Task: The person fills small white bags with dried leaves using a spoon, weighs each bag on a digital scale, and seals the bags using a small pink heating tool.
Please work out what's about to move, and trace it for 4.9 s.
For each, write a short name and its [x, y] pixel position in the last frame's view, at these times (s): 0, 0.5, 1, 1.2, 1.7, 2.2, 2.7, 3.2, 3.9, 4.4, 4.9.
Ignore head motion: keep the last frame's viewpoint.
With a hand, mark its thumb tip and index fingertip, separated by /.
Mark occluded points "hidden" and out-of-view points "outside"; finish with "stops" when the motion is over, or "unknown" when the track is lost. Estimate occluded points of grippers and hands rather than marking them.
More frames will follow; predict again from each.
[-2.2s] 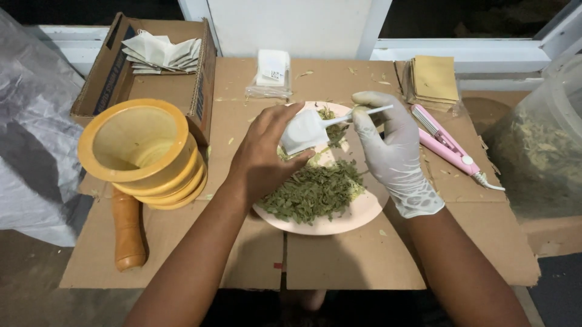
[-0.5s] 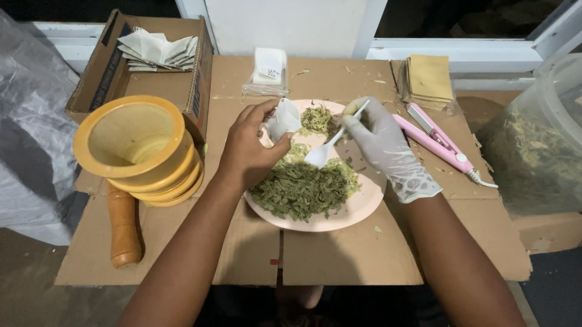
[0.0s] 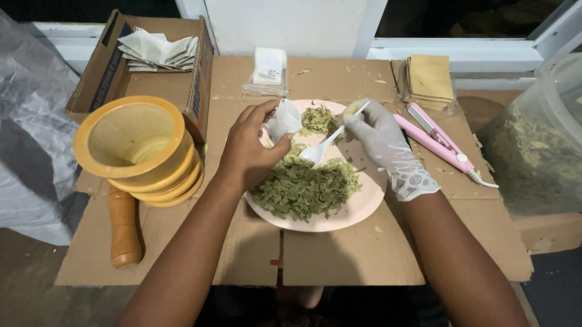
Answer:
small white tea bag: [283, 122] [284, 122] [289, 129] [290, 130] [305, 132] [302, 132] [287, 110] [311, 132] [318, 131] [314, 126] [317, 122]
white plastic spoon: [332, 137] [343, 128] [361, 102] [356, 107] [339, 120] [361, 105] [340, 124] [309, 159] stops
left hand: [287, 139]/[277, 103] [287, 138]/[276, 103] [293, 145]/[286, 107] [294, 146]/[287, 108] [303, 143]/[302, 109] [283, 125]/[286, 121] [266, 110]/[272, 108] [294, 125]/[294, 122] [303, 136]/[299, 134] [298, 130]/[295, 130] [294, 133]/[298, 130]
right hand: [343, 117]/[343, 116] [361, 107]/[362, 105] [391, 88]/[391, 87] [379, 91]/[382, 89] [344, 114]/[348, 101] [386, 94]/[391, 81] [359, 105]/[362, 99] [322, 129]/[325, 123] [331, 123]/[344, 112] [325, 128]/[339, 116] [330, 127]/[329, 119]

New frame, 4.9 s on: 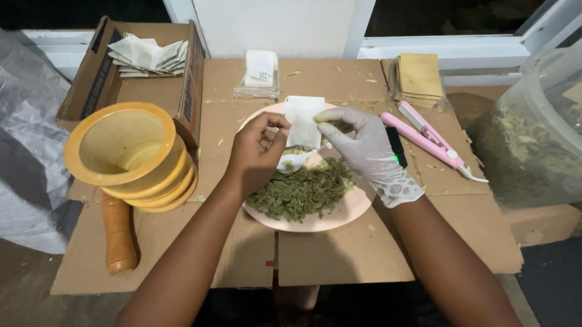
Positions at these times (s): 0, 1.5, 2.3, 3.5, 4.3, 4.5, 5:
small white tea bag: [304, 122] [302, 122] [314, 114] [396, 138] [390, 138] stops
left hand: [281, 134]/[286, 130] [284, 134]/[295, 127] [300, 124]/[303, 113] [386, 143]/[386, 136] [364, 140]/[366, 124] [364, 139]/[364, 124] [359, 140]/[361, 124]
right hand: [317, 127]/[315, 119] [312, 130]/[315, 121] [327, 118]/[327, 110] [409, 140]/[406, 131] [403, 148]/[396, 141] [399, 141]/[396, 134] [402, 136]/[402, 126]

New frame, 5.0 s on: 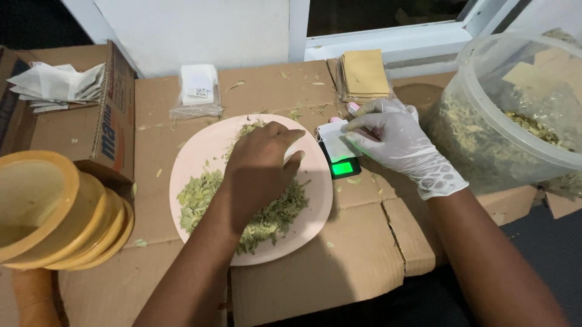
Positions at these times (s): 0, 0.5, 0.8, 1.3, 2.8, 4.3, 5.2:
small white tea bag: [336, 143] [337, 140] [337, 140] [336, 139] [224, 137] [226, 146] [231, 148]
white plastic spoon: hidden hidden hidden hidden [247, 164] [262, 135] [269, 143]
left hand: [300, 153]/[301, 134] [301, 154]/[301, 134] [300, 152]/[300, 133] [300, 153]/[297, 135] [211, 150]/[207, 144] [207, 154]/[217, 133] [206, 148]/[210, 121]
right hand: [347, 140]/[346, 130] [345, 140]/[343, 132] [347, 143]/[345, 132] [348, 144]/[346, 137] [264, 168]/[262, 161] [291, 138]/[291, 126] [288, 147]/[286, 136]

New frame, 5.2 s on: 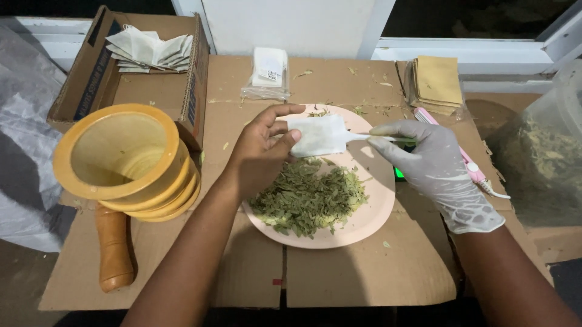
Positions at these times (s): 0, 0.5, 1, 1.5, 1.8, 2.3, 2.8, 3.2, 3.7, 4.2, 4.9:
small white tea bag: [317, 135] [320, 135] [319, 137] [319, 140] [318, 138] [314, 135] [307, 128] [307, 133] [307, 152] [296, 144] [278, 126]
white plastic spoon: [362, 137] [364, 138] [362, 140] [361, 141] [365, 138] [373, 135] [381, 132] [373, 134] [358, 146] [374, 139] [308, 174]
left hand: [296, 131]/[301, 106] [311, 155]/[308, 123] [309, 157]/[309, 120] [313, 157]/[310, 123] [312, 158]/[306, 124] [302, 157]/[302, 118] [292, 151]/[291, 111] [294, 153]/[295, 113] [312, 176]/[313, 132] [301, 163]/[296, 133] [277, 102]/[301, 108]
right hand: [375, 144]/[374, 133] [378, 144]/[378, 131] [379, 147]/[378, 137] [376, 147]/[375, 138] [380, 145]/[380, 134] [391, 143]/[387, 132] [400, 140]/[400, 127] [393, 141]/[391, 134] [377, 154]/[371, 140] [395, 149]/[394, 133] [319, 175]/[316, 154]

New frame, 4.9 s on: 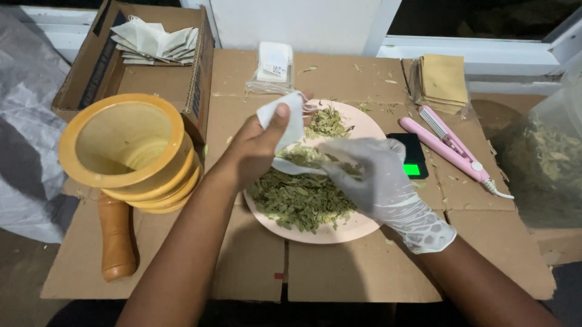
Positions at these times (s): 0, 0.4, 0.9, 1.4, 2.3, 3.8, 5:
small white tea bag: [283, 120] [326, 127] [328, 129] [320, 118] [317, 130] [331, 126] [410, 136]
white plastic spoon: [311, 170] [324, 171] stops
left hand: [283, 95]/[306, 102] [304, 113]/[320, 112] [313, 126]/[314, 126] [328, 133]/[302, 108] [319, 137]/[313, 122] [320, 132]/[317, 123] [314, 136]/[313, 108]
right hand: [323, 170]/[320, 149] [325, 134]/[334, 131] [338, 124]/[342, 108] [324, 139]/[331, 132] [326, 149]/[322, 140] [343, 142]/[339, 135] [417, 126]/[422, 128]

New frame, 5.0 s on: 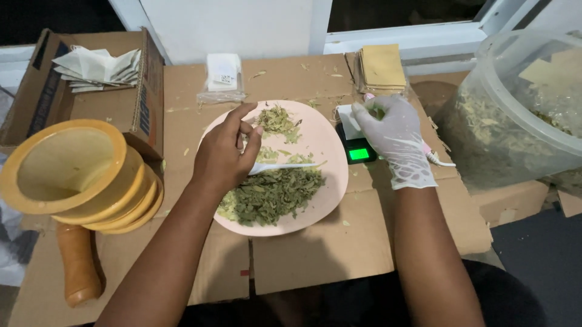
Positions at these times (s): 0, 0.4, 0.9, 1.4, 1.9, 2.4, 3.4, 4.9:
small white tea bag: [351, 121] [352, 121] [351, 120] [351, 121] [351, 119] [287, 122] [264, 127] [239, 121]
white plastic spoon: [281, 166] [281, 166] [281, 166] [281, 166] [281, 166] [281, 166] [281, 166] [303, 110]
left hand: [256, 133]/[251, 107] [256, 133]/[250, 104] [254, 131]/[247, 103] [255, 132]/[249, 103] [258, 132]/[250, 101] [287, 140]/[279, 124] [255, 128]/[243, 96] [236, 133]/[237, 117]
right hand: [354, 111]/[362, 112] [358, 110]/[363, 113] [358, 114]/[362, 114] [355, 117]/[362, 111] [354, 125]/[355, 122] [294, 137]/[296, 127] [293, 134]/[293, 114] [334, 100]/[342, 88]

